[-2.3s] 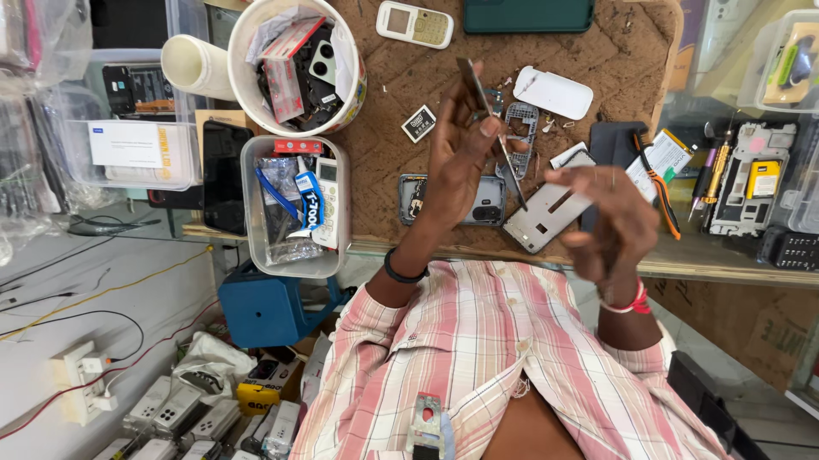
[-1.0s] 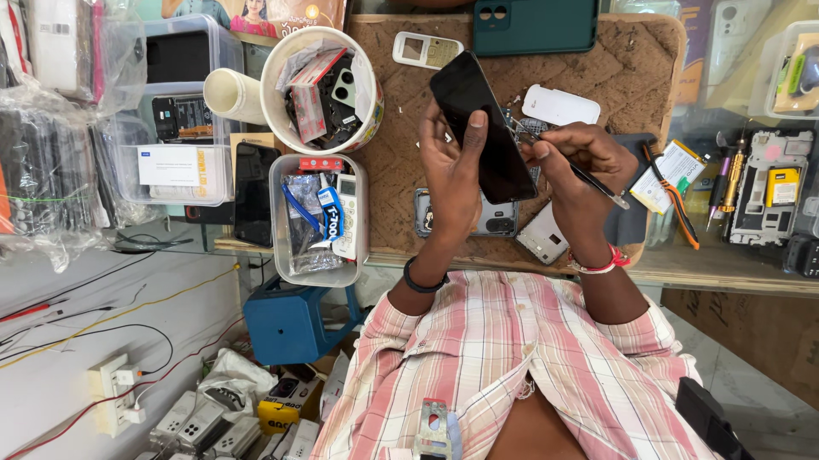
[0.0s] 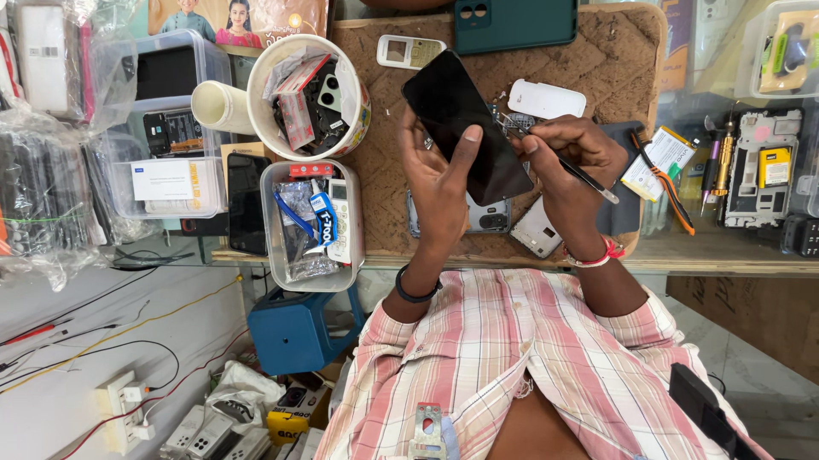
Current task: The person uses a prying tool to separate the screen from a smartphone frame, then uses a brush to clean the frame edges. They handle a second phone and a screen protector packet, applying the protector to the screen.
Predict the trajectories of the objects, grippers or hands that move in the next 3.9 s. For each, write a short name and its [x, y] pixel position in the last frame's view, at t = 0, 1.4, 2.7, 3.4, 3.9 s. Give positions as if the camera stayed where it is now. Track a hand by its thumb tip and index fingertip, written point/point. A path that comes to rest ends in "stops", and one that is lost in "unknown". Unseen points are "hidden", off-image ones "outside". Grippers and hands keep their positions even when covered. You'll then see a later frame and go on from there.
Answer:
black phone screen: [467, 126] [467, 132] [463, 147] [482, 163] [457, 188]
thin black prying tweezers: [576, 171] [581, 173] [619, 206] [657, 231] [541, 261]
left hand: [474, 132]/[425, 94] [470, 148]/[413, 115] [460, 155]/[400, 122] [472, 178]/[421, 140] [409, 197]/[426, 184]
right hand: [533, 138]/[538, 134] [536, 138]/[543, 135] [606, 165]/[625, 162] [704, 255]/[647, 193] [587, 267]/[525, 226]

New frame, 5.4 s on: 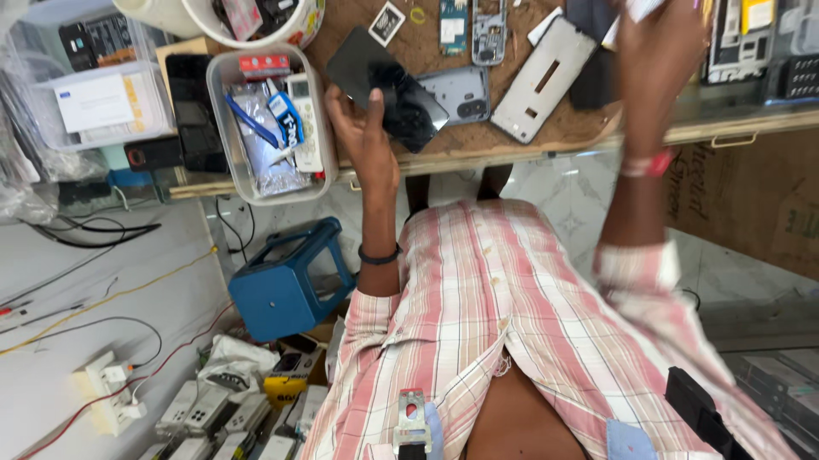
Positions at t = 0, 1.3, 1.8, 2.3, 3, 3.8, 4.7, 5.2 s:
black phone screen: [386, 89] [413, 144] [414, 168] [426, 139] [533, 24] [427, 29] [410, 68] [431, 71]
dark screen protector packet with gold print: [592, 51] [592, 51] [624, 29] [729, 63] [633, 151] [589, 79] [591, 94] [602, 105]
left hand: [380, 94]/[349, 72] [409, 132]/[408, 113] [410, 155]/[406, 131] [423, 130]/[414, 93] [542, 4]/outside [444, 42]/outside [437, 89]/[444, 26] [445, 88]/[477, 45]

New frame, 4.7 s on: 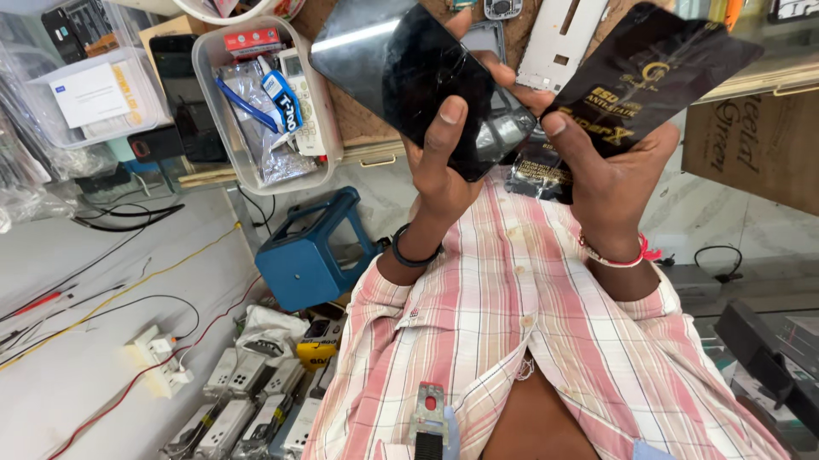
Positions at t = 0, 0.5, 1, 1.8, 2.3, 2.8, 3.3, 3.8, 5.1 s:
black phone screen: [422, 87] [446, 89] [451, 93] [493, 98] [503, 96] [508, 88] [506, 85] [473, 83] [407, 146]
dark screen protector packet with gold print: [627, 100] [642, 111] [647, 116] [678, 134] [677, 147] [703, 121] [696, 127] [658, 120] [682, 144]
left hand: [453, 111]/[460, 36] [461, 109]/[497, 56] [506, 108]/[507, 67] [555, 118]/[552, 78] [563, 119]/[567, 88] [565, 112]/[568, 79] [566, 106]/[566, 75] [532, 100]/[530, 70] [474, 132]/[435, 94]
right hand: [555, 118]/[572, 115] [567, 122]/[581, 120] [566, 138]/[596, 123] [604, 136]/[637, 128] [603, 139]/[617, 140] [618, 136]/[637, 140] [613, 128]/[652, 117] [592, 130]/[623, 117] [542, 111]/[562, 104]

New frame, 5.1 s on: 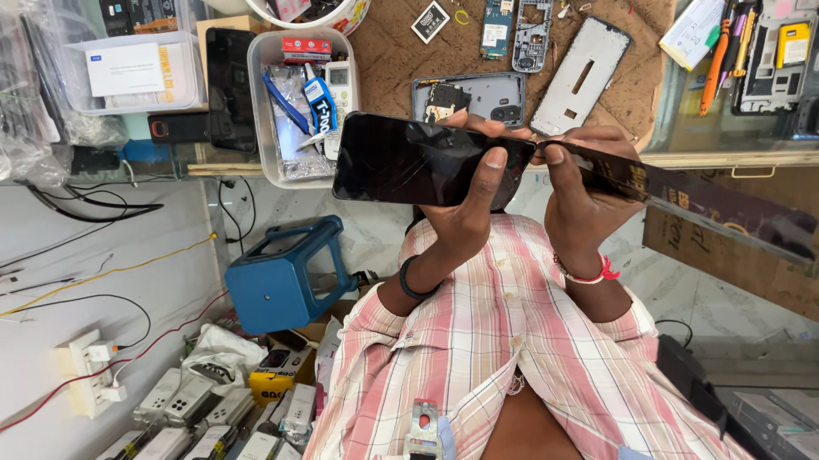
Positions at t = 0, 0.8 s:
left hand: [495, 158]/[466, 119] [512, 164]/[490, 132]

